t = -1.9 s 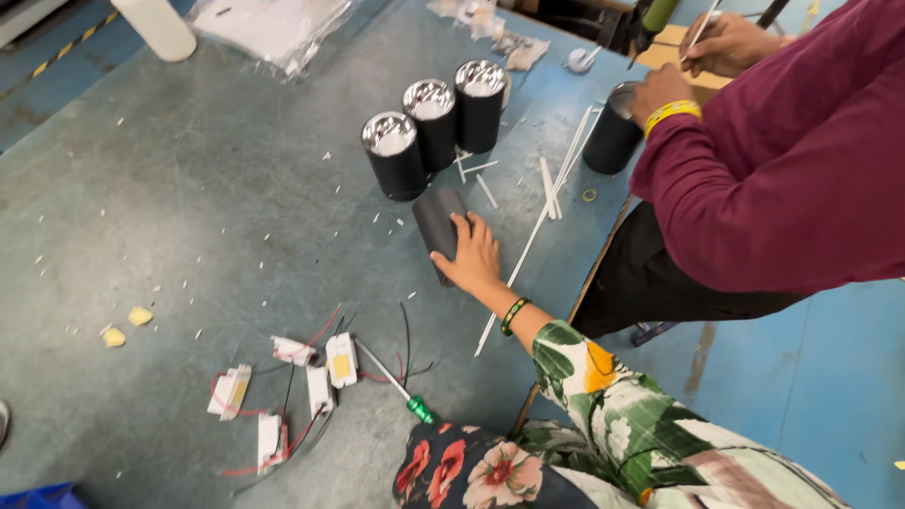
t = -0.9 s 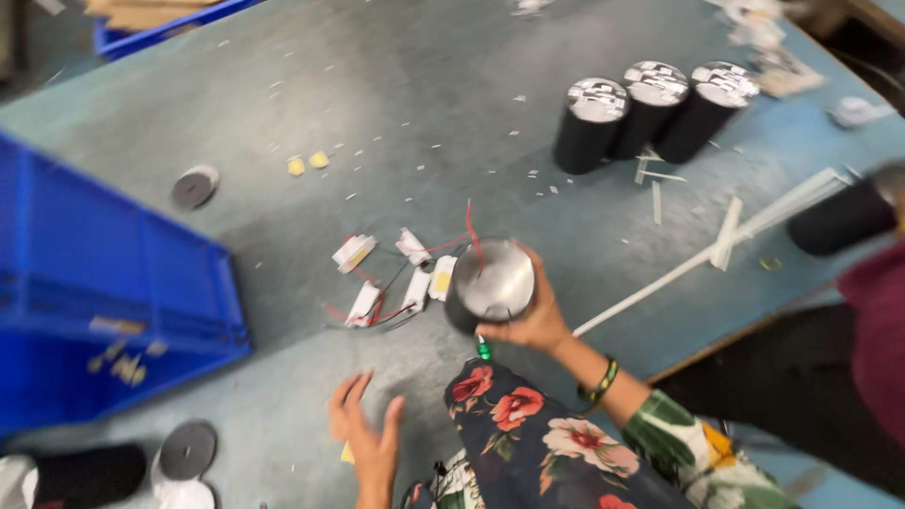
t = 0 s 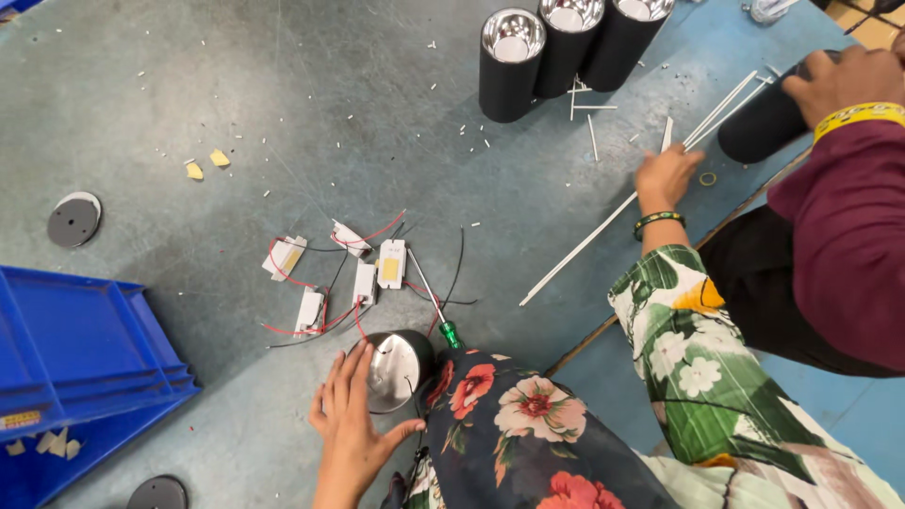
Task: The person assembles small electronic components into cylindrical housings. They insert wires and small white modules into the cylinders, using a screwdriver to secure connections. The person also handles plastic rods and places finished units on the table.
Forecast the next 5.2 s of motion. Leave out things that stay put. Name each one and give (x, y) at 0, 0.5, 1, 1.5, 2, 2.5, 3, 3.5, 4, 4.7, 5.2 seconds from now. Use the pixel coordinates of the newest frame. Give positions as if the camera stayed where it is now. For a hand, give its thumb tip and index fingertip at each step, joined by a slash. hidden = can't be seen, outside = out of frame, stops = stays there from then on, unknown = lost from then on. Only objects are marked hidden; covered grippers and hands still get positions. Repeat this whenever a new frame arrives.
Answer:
black cylindrical lamp housing: (392, 370) (385, 360) (394, 352) (401, 357) (387, 374) stops
thin white plastic sleeve: (666, 140) (645, 142) (635, 112) (450, 237) (444, 305) (424, 303) (419, 311) (425, 330) (424, 337) (423, 356) (404, 360)
thin white plastic sleeve: (670, 137) (651, 137) (644, 112) (435, 240) (427, 315) (423, 321) (417, 326) (426, 347) (424, 353) (415, 366) (391, 389)
left hand: (426, 427)/(366, 352) (419, 405)/(374, 345) (405, 400)/(361, 340) (403, 415)/(385, 410) (416, 418)/(406, 416) (389, 390)/(385, 386) (392, 387)/(389, 385) (393, 392)/(390, 393) (395, 392)/(390, 394) (394, 403)/(389, 402) (389, 416)/(386, 411)
right hand: (644, 145)/(676, 141) (632, 146)/(652, 157) (625, 121)/(625, 120) (446, 243)/(444, 240) (436, 310)/(439, 304) (423, 311)/(427, 304) (418, 319)/(424, 310) (420, 332)/(427, 322) (418, 339)/(426, 329) (412, 365)/(412, 360) (400, 376)/(401, 374)

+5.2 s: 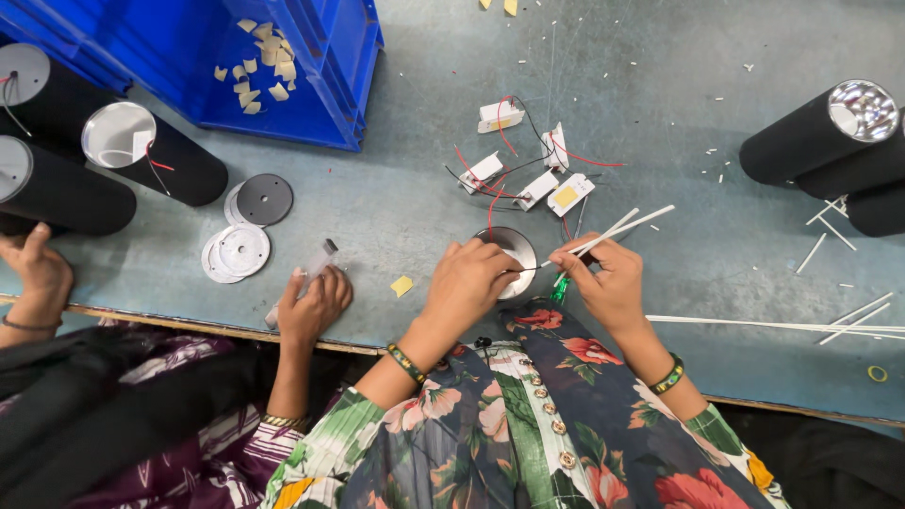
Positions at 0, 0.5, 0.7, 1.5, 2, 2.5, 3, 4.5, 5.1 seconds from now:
thin white plastic sleeve: (608, 235) (582, 248) (558, 235) (526, 276) (519, 229) (523, 260) (546, 256) (538, 242) (503, 265)
thin white plastic sleeve: (598, 240) (593, 246) (572, 236) (602, 247) (589, 256) (591, 242) (582, 252) (554, 244) (582, 247)
left hand: (516, 275)/(516, 270) (528, 273)/(524, 262) (529, 270)/(527, 259) (530, 262)/(532, 253) (541, 273)/(523, 260) (523, 272)/(525, 262) (527, 275)/(527, 263) (521, 285)/(518, 279) (519, 268)/(518, 260)
right hand: (559, 253)/(558, 253) (544, 263)/(541, 260) (537, 261)/(536, 255) (559, 263)/(554, 246) (556, 269)/(549, 254) (560, 265)/(552, 256) (550, 271)/(547, 255) (534, 268)/(533, 261) (558, 267)/(551, 263)

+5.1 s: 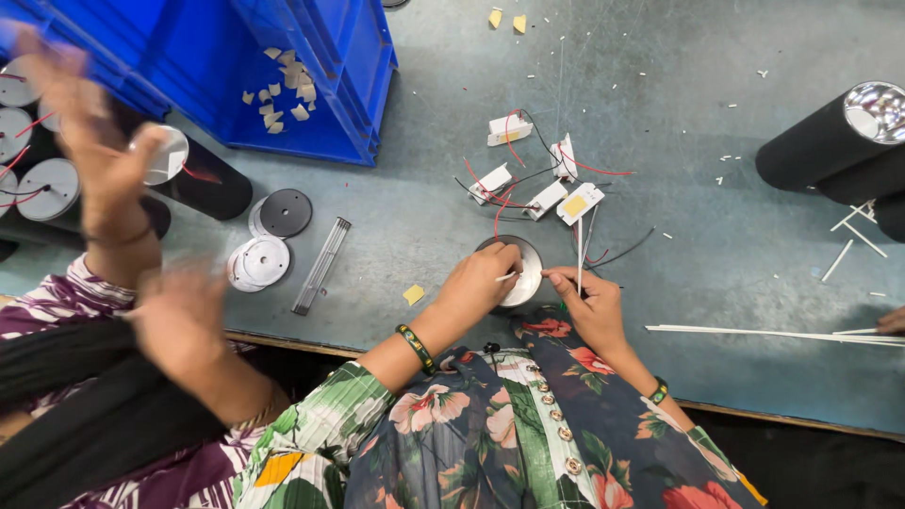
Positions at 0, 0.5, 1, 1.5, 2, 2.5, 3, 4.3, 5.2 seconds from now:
thin white plastic sleeve: (506, 276) (534, 275) (542, 271) (503, 290) stops
thin white plastic sleeve: (580, 256) (599, 259) (630, 281) (608, 259) (577, 221) (571, 219) (555, 229) (550, 201) (512, 224)
left hand: (515, 277)/(514, 269) (504, 278)/(506, 276) (524, 288)/(518, 278) (478, 215)/(488, 210) (474, 244)/(480, 235) (464, 240)/(468, 231) (456, 246)/(461, 237) (481, 231)/(476, 223) (472, 230)/(471, 222)
right hand: (555, 276)/(548, 273) (578, 266)/(561, 270) (585, 271)/(580, 264) (558, 253)/(557, 243) (528, 230)/(523, 226) (517, 229)/(516, 225) (499, 239)/(501, 234) (495, 219)/(498, 215) (487, 251)/(486, 232)

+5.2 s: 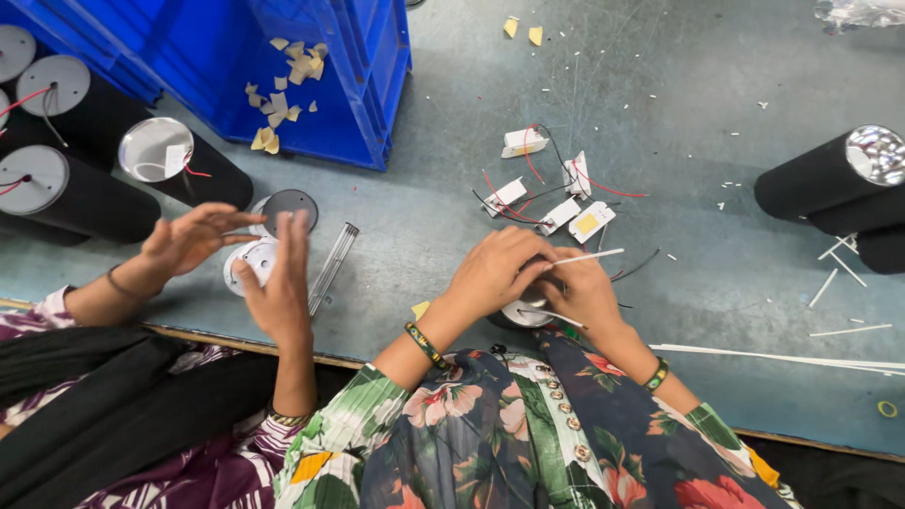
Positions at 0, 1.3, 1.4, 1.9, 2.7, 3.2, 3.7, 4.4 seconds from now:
thin white plastic sleeve: (580, 259) (548, 273) (557, 270) (591, 282) (579, 282) (535, 260) (571, 282) (580, 232)
left hand: (546, 266)/(546, 257) (535, 280)/(533, 272) (539, 285)/(535, 272) (539, 281)/(543, 269) (513, 272)/(518, 255) (507, 289)/(509, 268) (513, 286)/(517, 275) (540, 251)/(538, 249)
right hand: (543, 280)/(543, 262) (551, 292)/(554, 261) (550, 288)/(555, 263) (562, 285)/(563, 274) (548, 279)/(550, 268) (523, 276)/(539, 274) (538, 287)/(540, 279) (551, 260)/(554, 253)

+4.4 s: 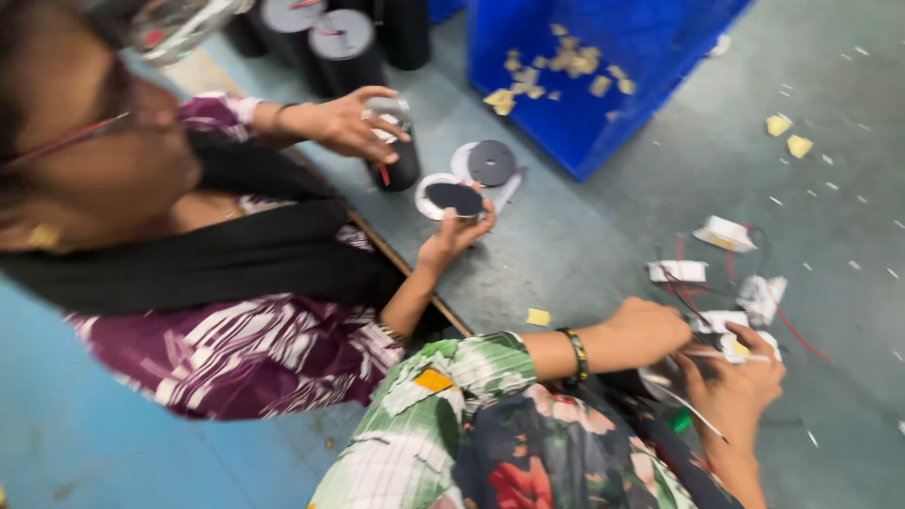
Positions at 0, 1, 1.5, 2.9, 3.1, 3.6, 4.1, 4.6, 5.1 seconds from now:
thin white plastic sleeve: (728, 355) (685, 363) (659, 373) (706, 407) (718, 410) (713, 396) (658, 364) stops
left hand: (670, 344)/(667, 341) (650, 360)/(659, 352) (634, 374)/(630, 357) (679, 392)/(674, 381) (685, 394)/(685, 387) (677, 388)/(672, 378) (631, 363)/(645, 358) (642, 358)/(643, 351) (643, 368)/(638, 348)
right hand: (679, 360)/(688, 356) (695, 391)/(708, 382) (675, 413)/(685, 398) (719, 401)/(724, 406) (734, 403)/(737, 409) (729, 391)/(735, 397) (751, 377)/(751, 378) (674, 362)/(680, 359) (674, 359)/(677, 362)

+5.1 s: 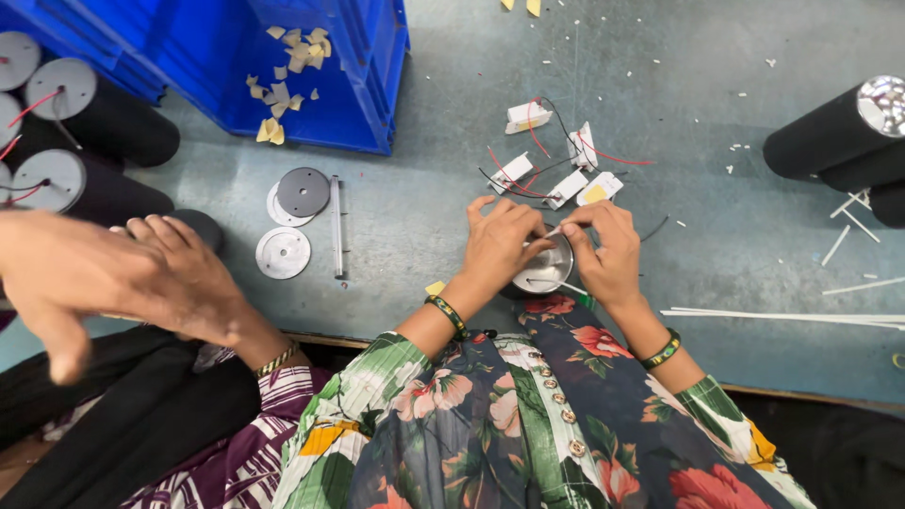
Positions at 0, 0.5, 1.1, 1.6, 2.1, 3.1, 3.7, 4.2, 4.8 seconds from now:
thin white plastic sleeve: (561, 284) (561, 284) (557, 251) (548, 259) (540, 262) (546, 288) (546, 288) (543, 300) (539, 288)
thin white plastic sleeve: (553, 233) (534, 220) stops
white driver module with wires: (511, 173) (511, 173) (511, 173) (511, 173) (511, 173) (441, 170) (624, 241) (636, 269) (607, 284)
left hand: (553, 246)/(539, 233) (497, 259)/(492, 243) (546, 261)/(540, 247) (538, 254)/(531, 253) (530, 251)/(525, 250) (431, 155)/(435, 142) (546, 241)/(541, 191) (559, 315)/(563, 303) (558, 298)/(554, 290)
right hand: (565, 223)/(569, 224) (617, 279)/(612, 267) (563, 250)/(560, 242) (546, 261)/(551, 250) (544, 261)/(547, 256) (580, 242)/(577, 211) (624, 274)/(608, 243) (631, 301)/(630, 265) (598, 308)/(598, 283)

